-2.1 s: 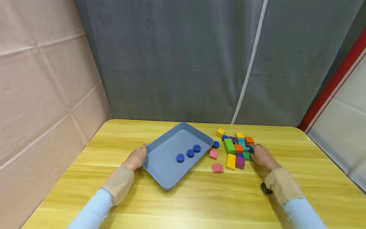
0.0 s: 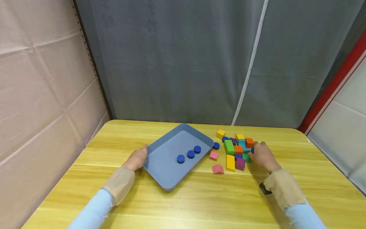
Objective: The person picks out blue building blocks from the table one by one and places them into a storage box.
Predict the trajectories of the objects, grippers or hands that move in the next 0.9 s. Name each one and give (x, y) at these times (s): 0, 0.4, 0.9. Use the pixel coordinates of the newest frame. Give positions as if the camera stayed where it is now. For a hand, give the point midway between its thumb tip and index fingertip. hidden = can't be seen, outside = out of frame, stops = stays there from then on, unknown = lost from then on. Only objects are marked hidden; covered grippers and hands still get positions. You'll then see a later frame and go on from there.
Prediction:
blue round block: (253, 151) (248, 144) (235, 141)
right hand: (253, 153) (248, 144) (235, 141)

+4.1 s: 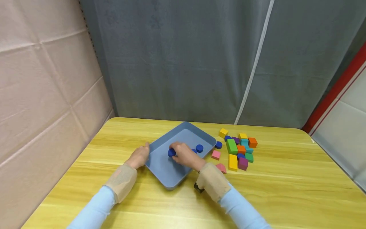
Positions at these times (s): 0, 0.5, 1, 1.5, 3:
blue round block: (172, 153) (168, 160) (168, 164) stops
right hand: (170, 153) (166, 161) (167, 166) (165, 165) (201, 140)

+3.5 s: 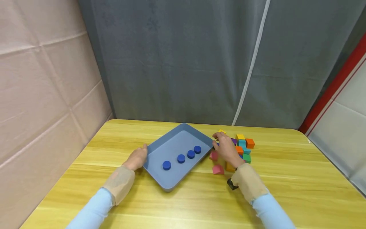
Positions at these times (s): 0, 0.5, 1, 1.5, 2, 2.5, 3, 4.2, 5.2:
blue round block: (216, 146) (216, 146) (216, 146) (216, 147) (216, 148) (215, 150) (216, 150) (216, 141) (202, 137)
right hand: (213, 140) (219, 144) (214, 147) (214, 147) (214, 149) (215, 152) (217, 152) (215, 141) (201, 137)

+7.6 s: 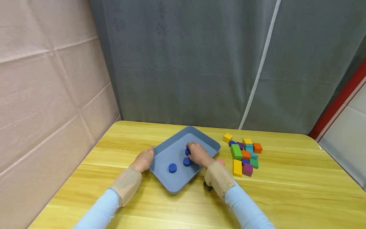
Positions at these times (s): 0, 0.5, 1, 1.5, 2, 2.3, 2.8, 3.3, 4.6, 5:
right hand: (187, 152) (188, 153) (188, 151) (191, 149) (198, 148) (207, 148) (221, 149) (230, 151) (244, 161) (244, 163)

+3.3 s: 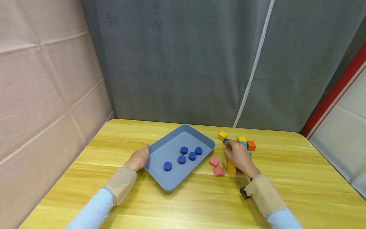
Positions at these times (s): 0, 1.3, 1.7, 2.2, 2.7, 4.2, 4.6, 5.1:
blue round block: (240, 159) (240, 159) (238, 158) (237, 160) (236, 160) (237, 159) (236, 155) (230, 147)
right hand: (225, 149) (238, 159) (238, 161) (239, 164) (237, 163) (237, 162) (236, 156) (229, 147)

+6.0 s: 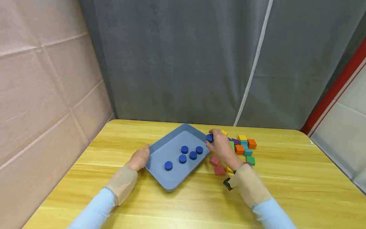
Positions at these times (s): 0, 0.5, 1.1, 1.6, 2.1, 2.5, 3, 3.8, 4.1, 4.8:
blue round block: (210, 138) (199, 139) (186, 143) (178, 144) (174, 148) (171, 150) (170, 156) stops
right hand: (208, 138) (196, 140) (184, 143) (176, 145) (172, 149) (170, 151) (170, 156) (170, 156) (169, 156) (172, 153)

